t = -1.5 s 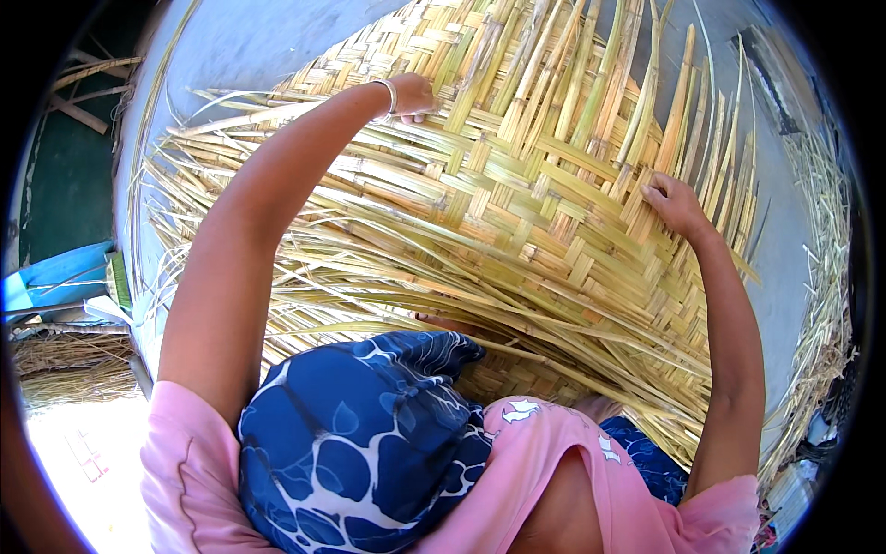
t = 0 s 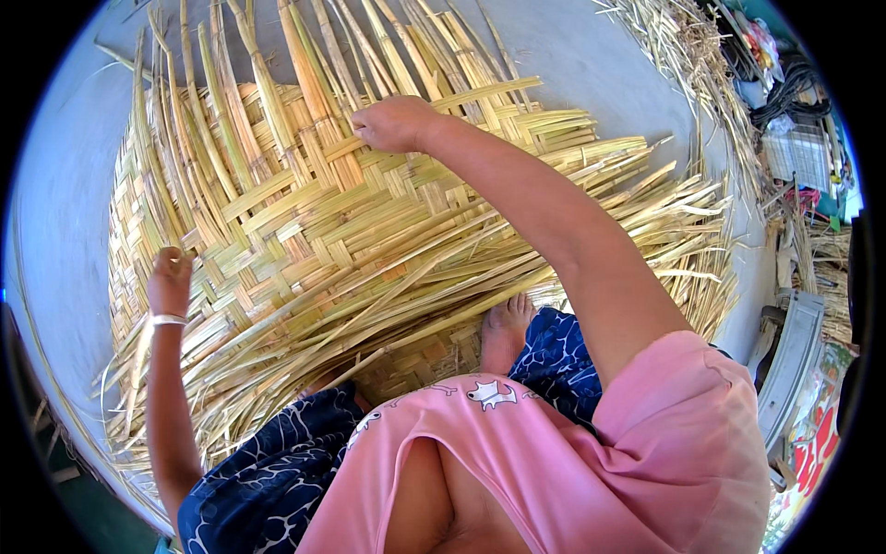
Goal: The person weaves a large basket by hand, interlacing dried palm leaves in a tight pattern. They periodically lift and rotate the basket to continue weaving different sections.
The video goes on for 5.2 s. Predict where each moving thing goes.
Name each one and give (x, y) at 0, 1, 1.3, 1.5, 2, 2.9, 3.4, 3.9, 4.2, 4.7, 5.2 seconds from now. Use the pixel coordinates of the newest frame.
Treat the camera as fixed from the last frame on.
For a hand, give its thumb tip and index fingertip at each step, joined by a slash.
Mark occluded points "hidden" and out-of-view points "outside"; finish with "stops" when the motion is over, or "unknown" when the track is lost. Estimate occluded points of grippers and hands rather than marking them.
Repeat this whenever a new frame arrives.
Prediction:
long flat dried reed strip: (284, 180) (267, 189) (268, 196) (268, 198) (263, 204) (219, 265) (239, 229) (247, 207) (252, 202) (250, 208) (204, 220)
left hand: (186, 256)/(175, 254) (242, 241)/(200, 223) (242, 247)/(202, 230) (246, 264)/(207, 243) (257, 263)/(235, 232) (202, 313)/(196, 292) (162, 193)/(170, 204) (186, 171)/(192, 192) (176, 152)/(193, 159) (172, 157)/(181, 152) (133, 259)/(138, 253)
right hand: (360, 136)/(371, 135) (355, 129)/(379, 119) (344, 146)/(363, 136) (344, 150)/(362, 140) (340, 147)/(351, 135) (241, 284)/(238, 277) (221, 210)/(219, 206) (232, 191)/(229, 190) (238, 189)/(236, 188) (232, 200)/(229, 191) (235, 196)/(244, 196)

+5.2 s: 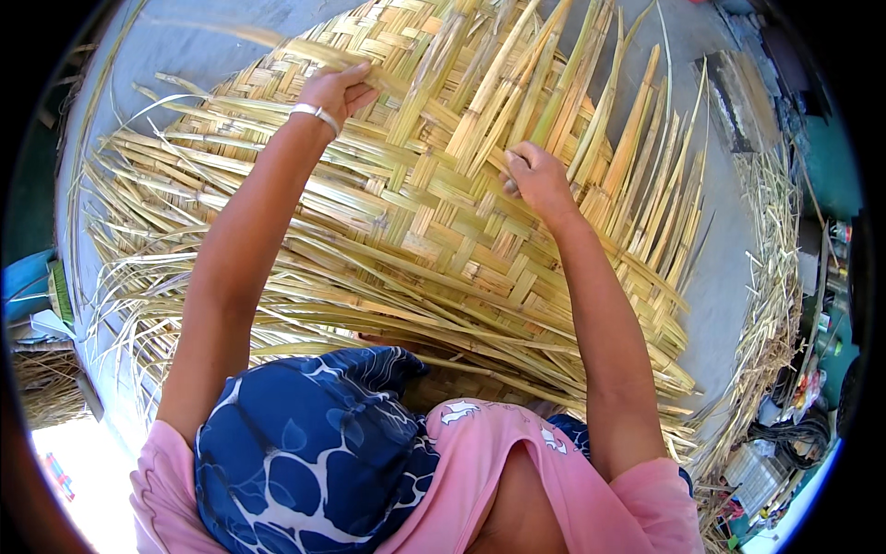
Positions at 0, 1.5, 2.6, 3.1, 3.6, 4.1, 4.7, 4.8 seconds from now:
long flat dried reed strip: (446, 120) (418, 136) (460, 164) (497, 164) (589, 230) (581, 198) (588, 211) (587, 215)
left hand: (367, 63)/(370, 63) (321, 82)/(312, 83) (441, 170)/(442, 134) (428, 143)/(438, 125) (587, 235)/(596, 220) (608, 219)/(590, 210) (600, 222)/(590, 214) (596, 228)/(591, 217)
right hand: (508, 154)/(506, 158) (490, 188)/(489, 165) (485, 192)/(483, 160) (651, 283)/(644, 271) (650, 283)/(642, 278) (640, 200)/(636, 194) (655, 186)/(645, 184) (659, 193)/(647, 186)

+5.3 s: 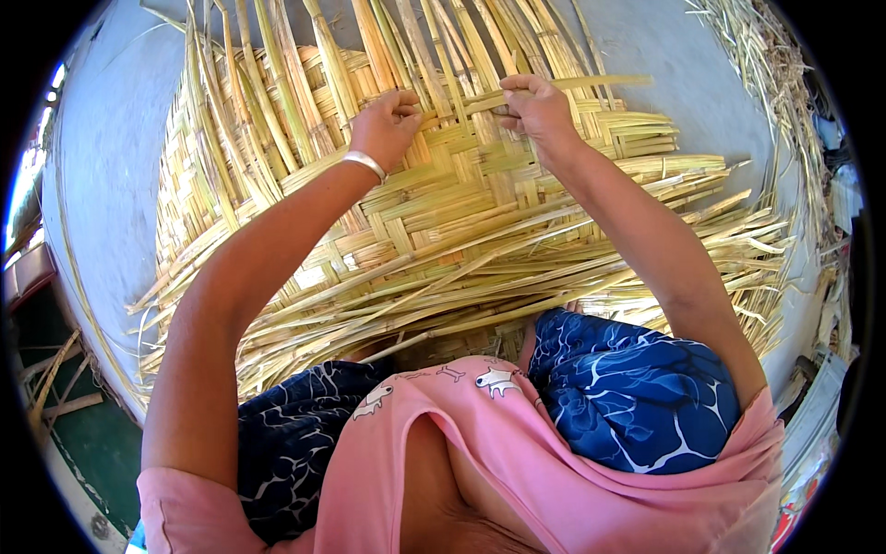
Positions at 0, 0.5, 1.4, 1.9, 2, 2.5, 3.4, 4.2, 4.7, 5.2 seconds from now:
long flat dried reed strip: (443, 115) (457, 117) (477, 77) (473, 77) (473, 76) (504, 84) (507, 112) (572, 81) (554, 68) (558, 79)
left hand: (419, 118)/(413, 100) (427, 127)/(422, 122) (499, 83)/(479, 90) (492, 78)/(477, 91) (488, 80)/(473, 91) (504, 93)/(491, 97) (494, 107)/(489, 105) (582, 91)/(564, 83) (571, 76)/(555, 78) (570, 90)/(556, 88)
right hand: (507, 93)/(500, 85) (519, 103)/(512, 94) (521, 65)/(530, 60) (512, 62)/(515, 54) (518, 54)/(522, 48) (554, 50)/(541, 40) (566, 91)/(562, 85) (627, 57)/(619, 51) (578, 70)/(573, 64) (583, 72)/(581, 62)

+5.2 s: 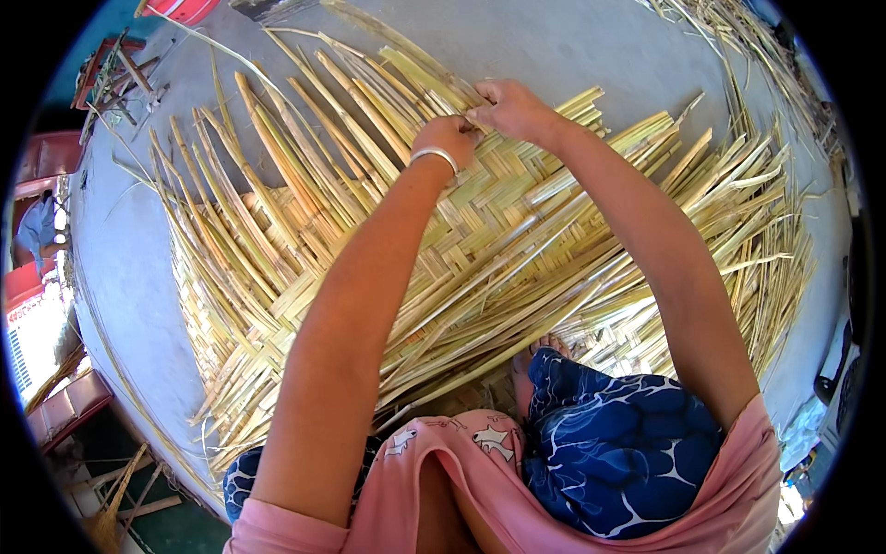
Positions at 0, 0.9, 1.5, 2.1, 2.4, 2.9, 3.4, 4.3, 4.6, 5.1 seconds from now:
long flat dried reed strip: (468, 125) (325, 256) stops
long flat dried reed strip: hidden hidden hidden hidden (429, 347) (395, 330) (347, 331) (390, 330) (383, 341) (318, 338)
left hand: (477, 134)/(468, 135) (361, 232)/(365, 214) (325, 376)/(325, 373) (358, 370)/(354, 360) (349, 360)/(344, 360) (349, 381)/(347, 369) (325, 369)/(320, 363) (364, 356)/(367, 359) (369, 365)/(372, 376) (314, 353)/(317, 359)
right hand: (475, 113)/(473, 101) (479, 246)/(463, 231) (463, 252)/(466, 241) (450, 267)/(433, 246) (452, 347)/(442, 331) (467, 234)/(462, 248) (472, 224)/(472, 228) (452, 246)/(452, 243) (448, 247)/(447, 243) (434, 242)/(430, 237)

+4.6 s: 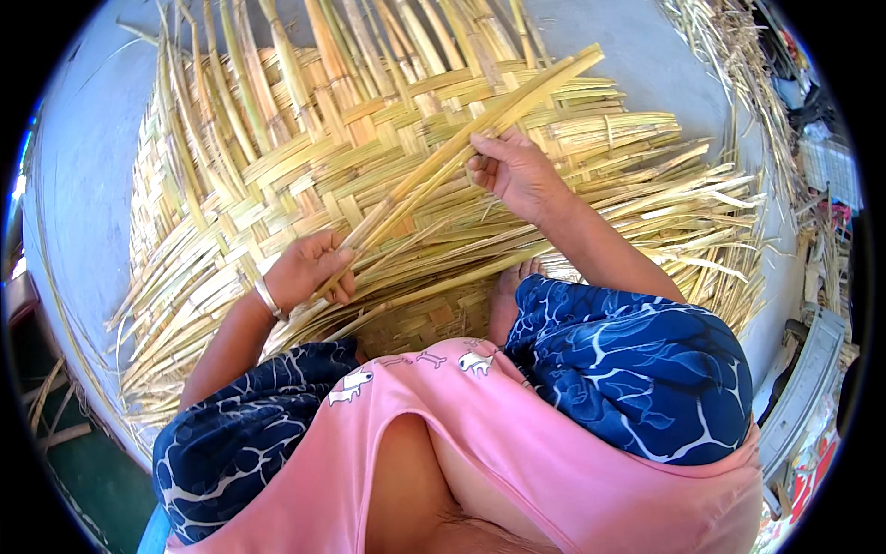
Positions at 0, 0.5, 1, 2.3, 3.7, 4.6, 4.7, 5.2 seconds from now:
long flat dried reed strip: (377, 222) (301, 202) (143, 170) (164, 146) (210, 146) (226, 143) (227, 153) (238, 150)
left hand: (350, 250)/(347, 266) (287, 223)/(285, 235) (157, 170)/(162, 167) (174, 145)/(183, 142) (192, 184)/(192, 190) (190, 190)/(188, 199) (180, 197)/(176, 209) (189, 193)/(181, 208)
right hand: (478, 138)/(475, 136) (480, 120)/(473, 117) (455, 135)/(452, 140) (178, 106)/(183, 114) (249, 76)/(251, 79) (263, 101)/(267, 101) (282, 105)/(285, 106) (324, 88)/(325, 92)

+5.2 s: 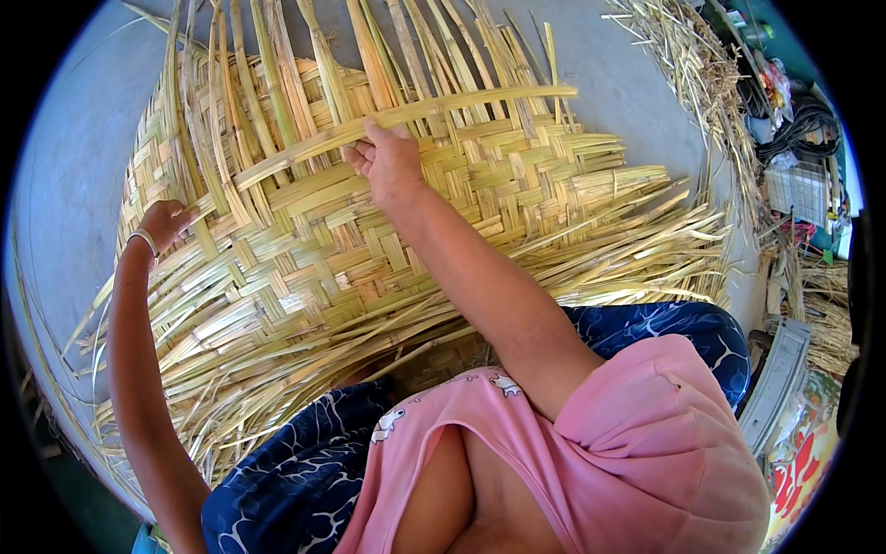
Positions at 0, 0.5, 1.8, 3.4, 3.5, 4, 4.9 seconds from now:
long flat dried reed strip: (263, 169) (262, 171) (254, 180) (264, 162) (263, 160) (251, 156) (285, 158)
left hand: (195, 209)/(183, 226) (200, 210)/(185, 218) (210, 208)/(200, 214) (280, 172)/(266, 177) (277, 170)/(264, 177) (271, 162)/(258, 170) (285, 176)/(277, 177)
right hand: (372, 118)/(370, 122) (397, 114)/(389, 119) (308, 137)/(304, 135) (346, 95)/(356, 78) (341, 90)/(354, 71) (308, 58)/(309, 58) (295, 41)/(302, 39)

